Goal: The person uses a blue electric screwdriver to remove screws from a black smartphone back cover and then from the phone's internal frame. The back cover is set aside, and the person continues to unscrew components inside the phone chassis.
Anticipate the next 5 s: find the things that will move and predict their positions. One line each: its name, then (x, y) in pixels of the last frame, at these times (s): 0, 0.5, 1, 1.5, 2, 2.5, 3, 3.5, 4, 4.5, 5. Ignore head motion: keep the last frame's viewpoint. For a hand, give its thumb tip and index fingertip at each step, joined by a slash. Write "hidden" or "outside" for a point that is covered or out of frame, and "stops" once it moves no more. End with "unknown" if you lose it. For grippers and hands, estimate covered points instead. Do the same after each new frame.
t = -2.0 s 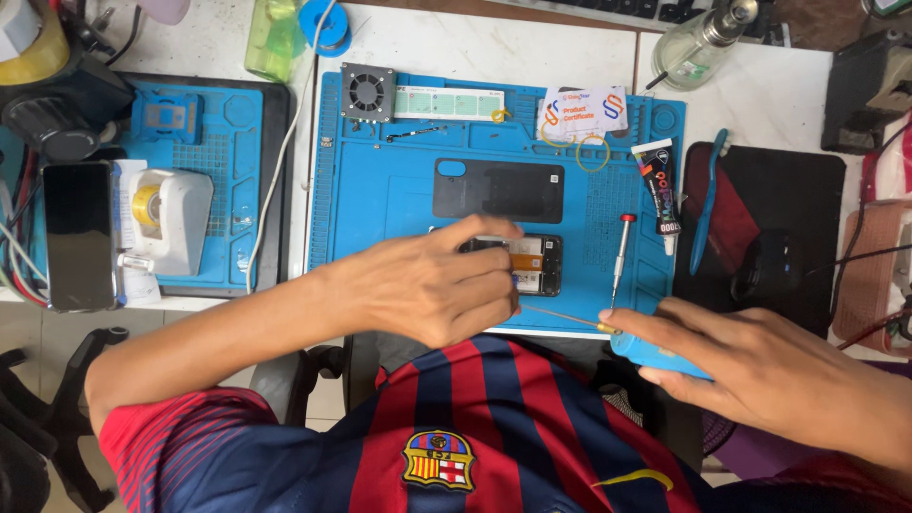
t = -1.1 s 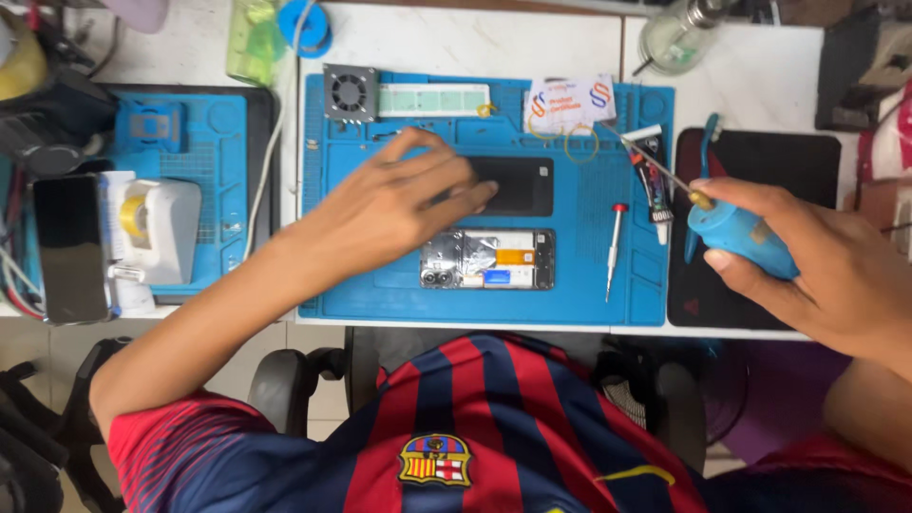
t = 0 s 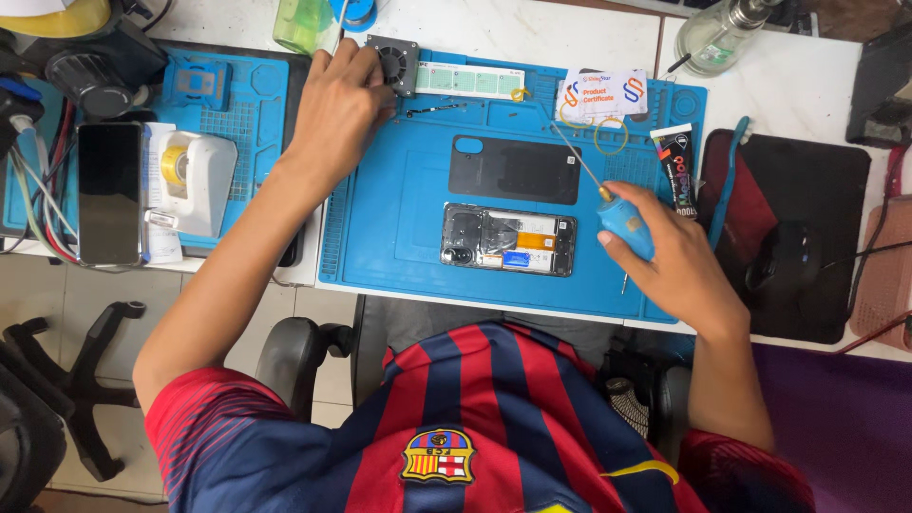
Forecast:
blue electric screwdriver: (626, 228) (610, 233) (582, 241) (576, 245) (597, 236) (597, 265) (581, 288) stops
black smartphone with exposed internals: (507, 239) (507, 239) (513, 241) (515, 243) (517, 177) (475, 123) (467, 104) (465, 101) (472, 105) (482, 112) (482, 109)
left hand: (385, 112)/(386, 106) (377, 108)/(382, 103) (465, 282)/(483, 196) (462, 283)/(485, 206) (465, 233)/(461, 136) (506, 136)/(449, 79) (500, 132)/(441, 83) (501, 140)/(441, 87) (529, 170)/(419, 86) (538, 180)/(429, 88) (535, 177)/(430, 87)
right hand: (603, 239)/(614, 186) (581, 251)/(606, 185) (553, 287)/(581, 210) (552, 288)/(574, 217) (534, 260)/(594, 200) (567, 265)/(601, 199) (559, 294)/(583, 227) (556, 293)/(581, 227) (555, 293)/(583, 227) (558, 287)/(587, 219) (561, 293)/(589, 227)

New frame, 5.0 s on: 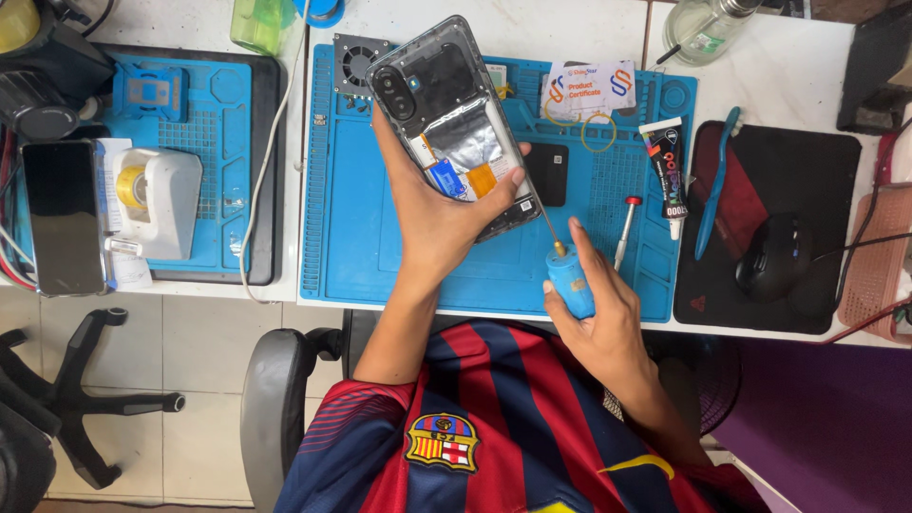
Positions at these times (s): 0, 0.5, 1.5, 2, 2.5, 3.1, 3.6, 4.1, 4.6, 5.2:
blue electric screwdriver: (570, 282) (584, 267) (568, 291) (571, 290) (574, 286) stops
black smartphone with exposed internals: (455, 130) (471, 147) (450, 135) (454, 139) (469, 146) (460, 144) (468, 149) (478, 159) (484, 166) (491, 167)
left hand: (518, 172)/(401, 77) (527, 189)/(449, 95) (520, 176)/(394, 89) (520, 178)/(406, 92) (529, 183)/(430, 94) (521, 179)/(432, 95) (528, 181)/(444, 105) (529, 189)/(454, 107) (542, 194)/(480, 122) (514, 176)/(494, 128)
right hand: (549, 288)/(576, 219) (561, 268)/(598, 203) (547, 293)/(572, 230) (550, 292)/(575, 229) (552, 289)/(577, 224) (557, 287)/(585, 228) (545, 283)/(572, 222) (546, 281)/(575, 218) stops

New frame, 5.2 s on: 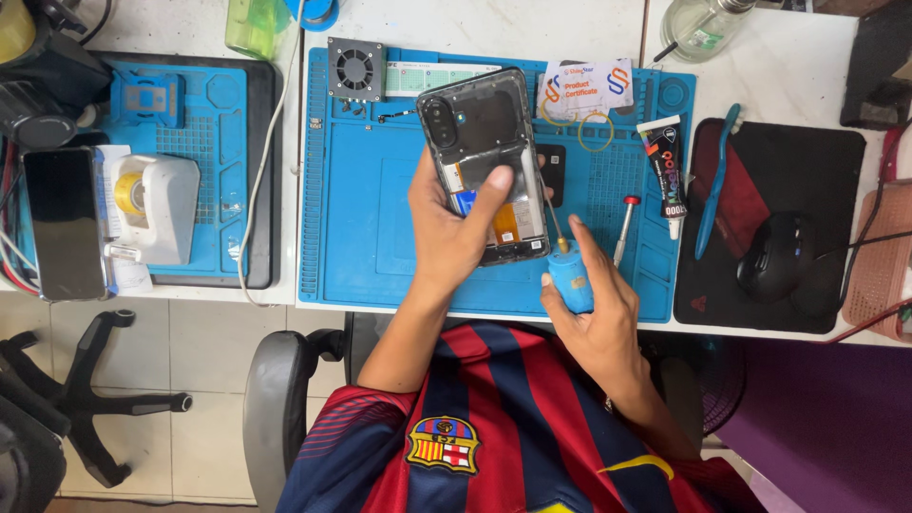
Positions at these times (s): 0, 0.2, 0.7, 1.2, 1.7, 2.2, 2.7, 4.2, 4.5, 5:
blue electric screwdriver: (570, 281) (569, 281) (569, 281) (578, 274) (574, 279) (578, 279) (587, 268) (568, 277) stops
black smartphone with exposed internals: (484, 168) (482, 171) (484, 171) (495, 181) (495, 181) (499, 186) (501, 183) (488, 177) (486, 181) (491, 186)
left hand: (507, 177)/(487, 129) (524, 178)/(497, 139) (533, 182)/(494, 135) (541, 194)/(505, 149) (541, 189)/(503, 143) (547, 198)/(509, 150) (541, 192)/(512, 140) (529, 175)/(499, 145) (531, 178)/(500, 145) (534, 183)/(503, 150)
right hand: (546, 278)/(577, 218) (546, 278)/(574, 219) (548, 279)/(577, 220) (557, 272)/(586, 212) (552, 276)/(583, 219) (555, 276)/(587, 219) (559, 268)/(604, 207) (548, 278)/(579, 216) stops

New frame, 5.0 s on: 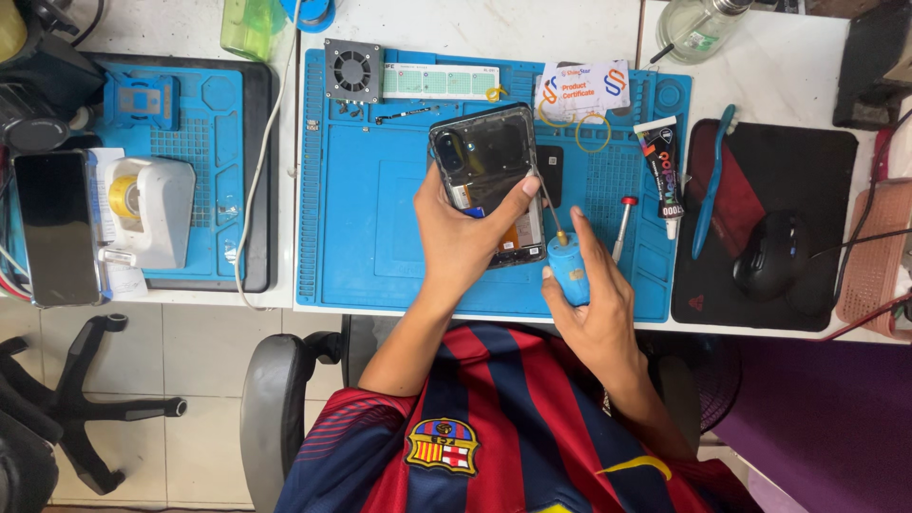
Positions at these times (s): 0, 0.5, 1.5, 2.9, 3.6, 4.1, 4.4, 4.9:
blue electric screwdriver: (569, 271) (574, 268) (578, 267) (592, 262) (622, 237) stops
black smartphone with exposed internals: (489, 187) (500, 195) (504, 197) (510, 202) (497, 189) (468, 190) (463, 197) (460, 189)
left hand: (533, 183)/(501, 150) (540, 191)/(516, 160) (545, 192)/(520, 157) (552, 202)/(526, 159) (530, 204)/(504, 148) (494, 219)/(476, 143) (491, 230)/(482, 142) (489, 221)/(475, 134)
right hand: (548, 271)/(580, 210) (555, 266)/(587, 204) (558, 267)/(591, 205) (573, 259)/(604, 198) (606, 240)/(625, 175) (613, 240)/(619, 179) (606, 243)/(607, 180) (607, 245)/(609, 183)

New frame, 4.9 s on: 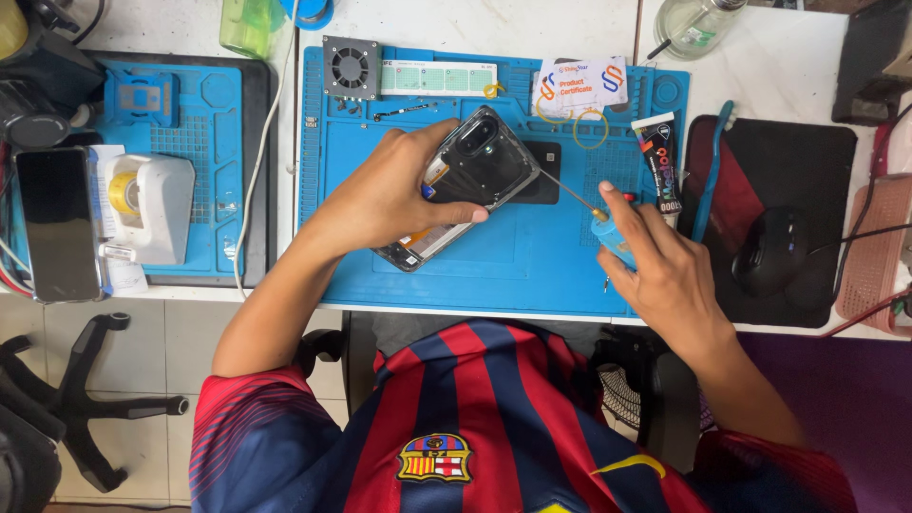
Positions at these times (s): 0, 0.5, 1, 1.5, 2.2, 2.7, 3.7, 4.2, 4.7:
blue electric screwdriver: (616, 239) (611, 238) (606, 237) (602, 235) (598, 233) (602, 241) (613, 225) (608, 246) (606, 246)
black smartphone with exposed internals: (457, 191) (455, 193) (455, 195) (455, 197) (457, 204) (458, 206) (472, 247) (467, 213) (469, 214)
left hand: (486, 223)/(473, 136) (483, 229)/(478, 145) (484, 230)/(479, 146) (485, 232)/(483, 149) (488, 238)/(483, 147) (489, 240)/(483, 152) (495, 281)/(496, 194) (504, 212)/(494, 180) (509, 200)/(505, 175)
right hand: (604, 247)/(606, 186) (598, 249)/(601, 185) (596, 246)/(599, 182) (590, 243)/(593, 178) (588, 242)/(589, 176) (589, 252)/(592, 186) (598, 235)/(612, 168) (597, 253)/(595, 196) (594, 255)/(595, 193)

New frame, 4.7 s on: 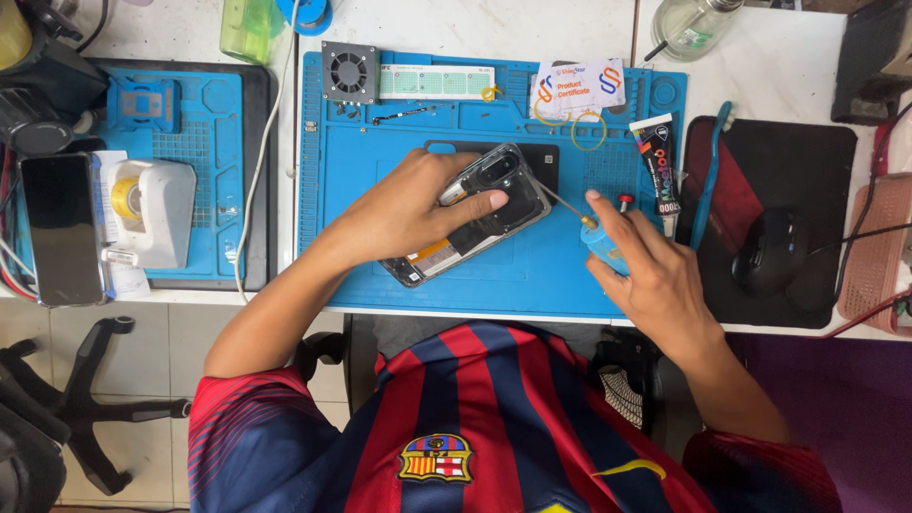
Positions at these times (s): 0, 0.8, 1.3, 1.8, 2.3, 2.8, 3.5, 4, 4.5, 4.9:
blue electric screwdriver: (604, 245) (594, 243) (594, 242) (596, 242) (598, 245) (592, 250) (591, 251) (589, 247) (580, 230) (601, 235)
black smartphone with exposed internals: (466, 215) (467, 224) (468, 227) (460, 231) (456, 214) (462, 215) (464, 217) (468, 228) (467, 249) (491, 186)
left hand: (505, 201)/(501, 175) (506, 210)/(499, 186) (508, 214)/(499, 190) (502, 221)/(487, 195) (492, 198)/(487, 172) (502, 194)/(494, 167) (502, 195)/(493, 173) (510, 213)/(501, 187) (521, 257)/(497, 222) (333, 173)/(442, 143)
right hand: (592, 254)/(592, 192) (581, 251)/(584, 189) (581, 252)/(583, 185) (585, 252)/(584, 185) (585, 253)/(590, 189) (580, 257)/(584, 194) (579, 259)/(584, 194) (578, 258)/(581, 190) (539, 244)/(558, 182) (562, 217)/(610, 179)

